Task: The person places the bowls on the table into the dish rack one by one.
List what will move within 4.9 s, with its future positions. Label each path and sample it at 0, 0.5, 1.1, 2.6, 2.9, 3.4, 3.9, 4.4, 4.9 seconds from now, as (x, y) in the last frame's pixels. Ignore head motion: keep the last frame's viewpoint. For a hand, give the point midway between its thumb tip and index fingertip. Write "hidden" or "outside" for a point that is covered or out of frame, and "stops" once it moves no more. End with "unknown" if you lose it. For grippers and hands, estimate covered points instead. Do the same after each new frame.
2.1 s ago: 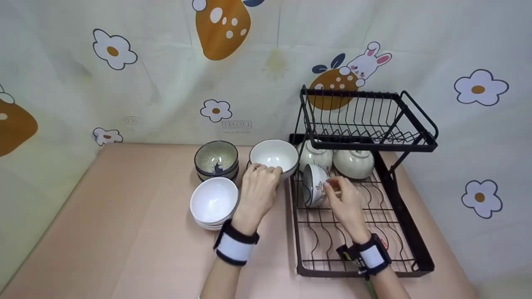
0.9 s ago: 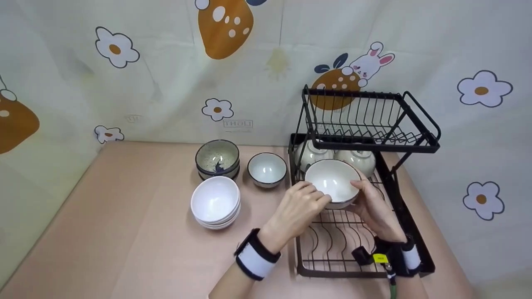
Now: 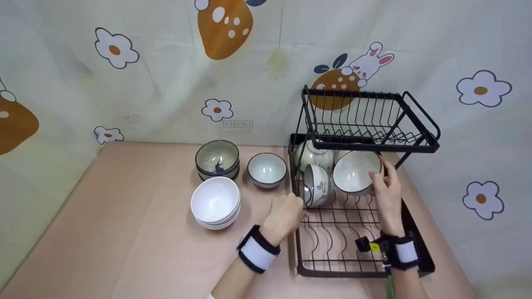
white floral bowl with dark rim: (357, 173) (353, 173) (340, 178) (333, 185) stops
pale blue bowl with dark rim: (267, 169) (267, 169) (267, 169) (267, 169) (267, 169) (267, 169) (267, 169) (267, 173) (264, 183)
left hand: (300, 216) (296, 217) (295, 216) (294, 216) (293, 216) (297, 213) (273, 187) (267, 193) (269, 197)
right hand: (374, 167) (362, 169) (339, 175) (341, 177) (348, 180) (351, 186) stops

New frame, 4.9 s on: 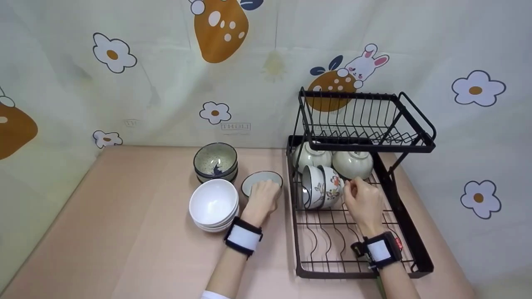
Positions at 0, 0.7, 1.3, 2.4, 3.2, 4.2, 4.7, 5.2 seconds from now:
pale blue bowl with dark rim: (262, 184) (277, 187) (310, 187) (334, 191) (362, 178) (355, 181) (347, 184) (344, 185)
left hand: (267, 199) (275, 208) (302, 212) (321, 216) (291, 221) stops
right hand: (346, 188) (341, 187) (332, 185) (346, 178) (376, 171) (362, 174) (348, 178) (342, 179)

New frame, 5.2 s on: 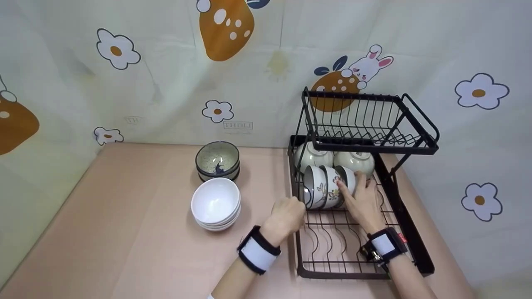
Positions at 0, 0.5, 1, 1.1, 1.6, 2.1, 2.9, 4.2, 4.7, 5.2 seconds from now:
plain white bowl: (215, 200) (215, 200) (215, 200) (214, 200) (215, 201) (215, 197) (300, 172) (355, 180) (385, 174) (374, 178)
left hand: (292, 220) (289, 215) (241, 184) (237, 187) (239, 196) (241, 197) (298, 203) (325, 214) (306, 216) (295, 225)
right hand: (344, 180) (347, 179) (351, 177) (353, 176) (359, 176) (360, 175) (359, 174) (371, 170) (399, 167) (379, 171)

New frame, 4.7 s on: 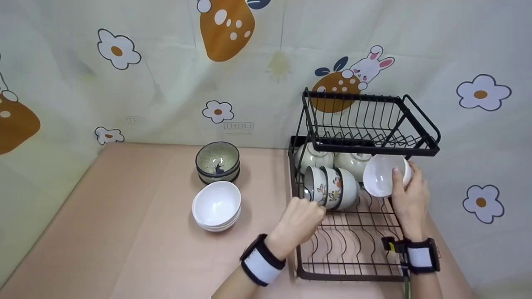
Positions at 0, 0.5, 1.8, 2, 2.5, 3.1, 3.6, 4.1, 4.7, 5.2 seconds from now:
plain white bowl: (386, 175) (375, 180) (358, 187) (358, 187) (359, 187) stops
plain white bowl: (216, 203) (216, 203) (216, 203) (216, 203) (216, 203) (213, 204) (214, 202) (218, 193) (271, 172) (304, 177)
left hand: (306, 218) (295, 226) (293, 230) (293, 229) (276, 210) (239, 201) (237, 199) (240, 199) (269, 197) (295, 204)
right hand: (400, 168) (379, 172) (353, 181) (353, 181) (357, 180) (358, 180) (359, 180) (362, 180) (366, 177) (366, 176)

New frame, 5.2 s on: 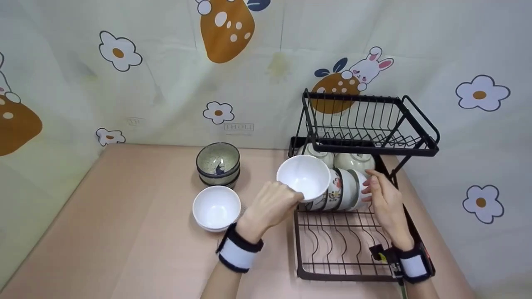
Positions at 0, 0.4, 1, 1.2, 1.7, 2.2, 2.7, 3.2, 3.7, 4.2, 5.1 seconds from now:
plain white bowl: (303, 178) (331, 188) (335, 188) (336, 187) (342, 185) (359, 178) (388, 175) (395, 180) (384, 184) (377, 186) (374, 189)
left hand: (295, 204) (314, 212) (315, 212) (313, 210) (312, 205) (296, 218) (290, 222) stops
right hand: (365, 176) (350, 181) (350, 181) (351, 180) (358, 177) (376, 172) (406, 173) (403, 176) (385, 180) (376, 182) (372, 184)

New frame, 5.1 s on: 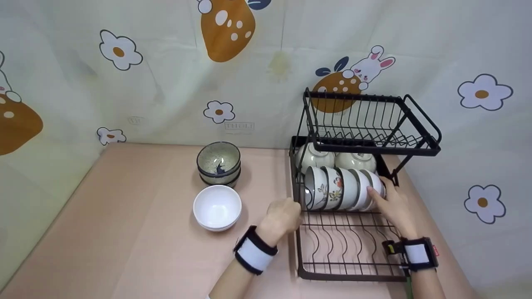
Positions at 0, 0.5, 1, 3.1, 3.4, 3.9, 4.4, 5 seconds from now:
plain white bowl: (217, 207) (217, 207) (217, 207) hidden (218, 199) (269, 178) (314, 184) (328, 188)
right hand: (373, 184) (375, 182) (377, 180) (376, 180) (377, 179) (373, 178) (346, 187) (346, 184)

